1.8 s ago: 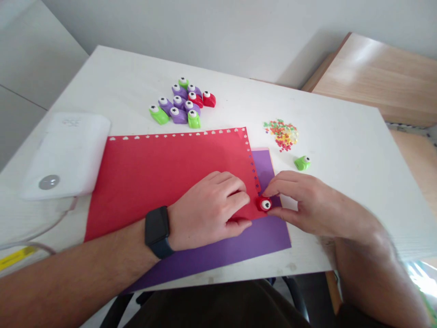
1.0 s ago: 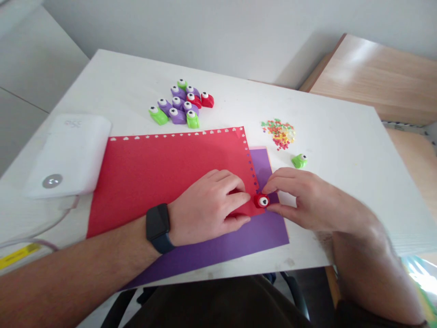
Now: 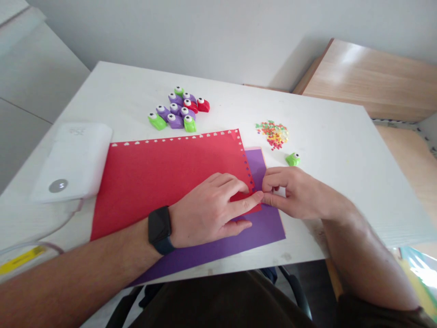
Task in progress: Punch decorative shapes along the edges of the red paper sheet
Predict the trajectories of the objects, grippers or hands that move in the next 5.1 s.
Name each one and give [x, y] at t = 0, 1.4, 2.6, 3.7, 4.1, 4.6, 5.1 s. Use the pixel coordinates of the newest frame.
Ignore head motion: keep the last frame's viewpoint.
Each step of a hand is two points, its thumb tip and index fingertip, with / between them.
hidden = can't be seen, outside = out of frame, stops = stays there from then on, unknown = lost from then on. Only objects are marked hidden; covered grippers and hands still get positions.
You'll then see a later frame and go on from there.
red craft punch: [258, 200] [256, 199] [266, 183] [263, 180] stops
left hand: [249, 222]/[262, 198] [250, 215]/[259, 190] [246, 209]/[251, 193] [235, 193]/[247, 185] stops
right hand: [260, 196]/[275, 203] [261, 196]/[276, 205] [270, 189]/[266, 183] [261, 198]/[259, 200] [260, 196]/[259, 201] [260, 195]/[261, 201] [260, 198]/[260, 197]

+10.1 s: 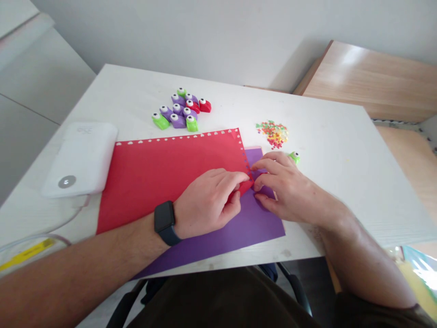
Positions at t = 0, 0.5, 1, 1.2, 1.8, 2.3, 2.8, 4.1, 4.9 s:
left hand: [236, 190]/[248, 182] [236, 191]/[247, 183] [236, 191]/[247, 183] [236, 191]/[247, 183] [236, 191]/[248, 183] [236, 191]/[247, 183] [235, 190]/[247, 182] [239, 192]/[249, 187] [247, 203]/[250, 200]

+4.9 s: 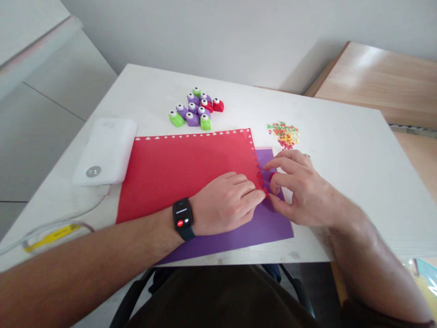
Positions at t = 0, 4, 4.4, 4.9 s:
left hand: [256, 202]/[259, 200] [239, 196]/[252, 190] [255, 204]/[258, 196] [259, 207]/[259, 200]
right hand: [273, 194]/[275, 196] outside [394, 197]/[415, 188] [280, 165]/[278, 152]

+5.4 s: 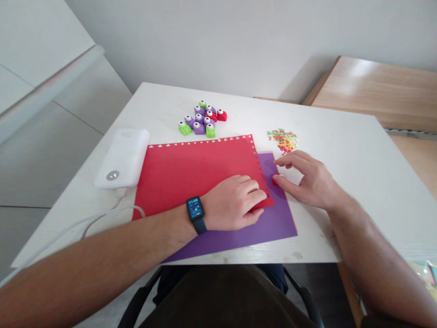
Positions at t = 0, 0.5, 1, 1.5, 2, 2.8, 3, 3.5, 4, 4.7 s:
red craft punch: [277, 179] [279, 177] [288, 176] hidden hidden hidden hidden hidden hidden hidden
left hand: [262, 209]/[261, 202] [260, 204]/[260, 202] [255, 192]/[256, 194] stops
right hand: [277, 178]/[275, 167] [279, 180]/[275, 177] [281, 181]/[278, 177] [269, 190]/[269, 191] [270, 189]/[268, 193] [268, 188]/[268, 191] [269, 187]/[268, 191] [273, 184]/[272, 188] [270, 188]/[269, 192] [282, 192]/[273, 187]

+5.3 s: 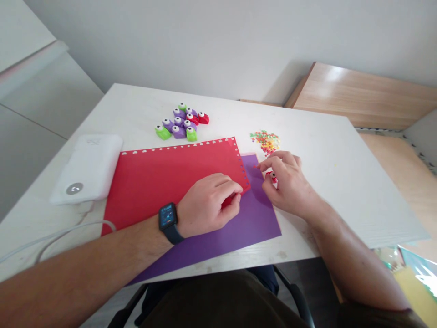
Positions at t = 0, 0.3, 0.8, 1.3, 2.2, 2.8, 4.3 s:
red craft punch: [272, 179] [272, 179] [272, 178] [271, 177] [262, 195] [258, 201] [259, 205]
left hand: [238, 194]/[241, 197] [239, 194]/[240, 198] [239, 195]/[241, 198] [241, 199]/[240, 202] [245, 209]/[240, 204] [247, 212]/[240, 203] [248, 213]/[240, 202]
right hand: [268, 178]/[261, 172] [269, 175]/[260, 167] [268, 168]/[262, 157] [273, 182]/[270, 175] [268, 199]/[261, 194] [265, 206]/[257, 201] [266, 210]/[260, 205]

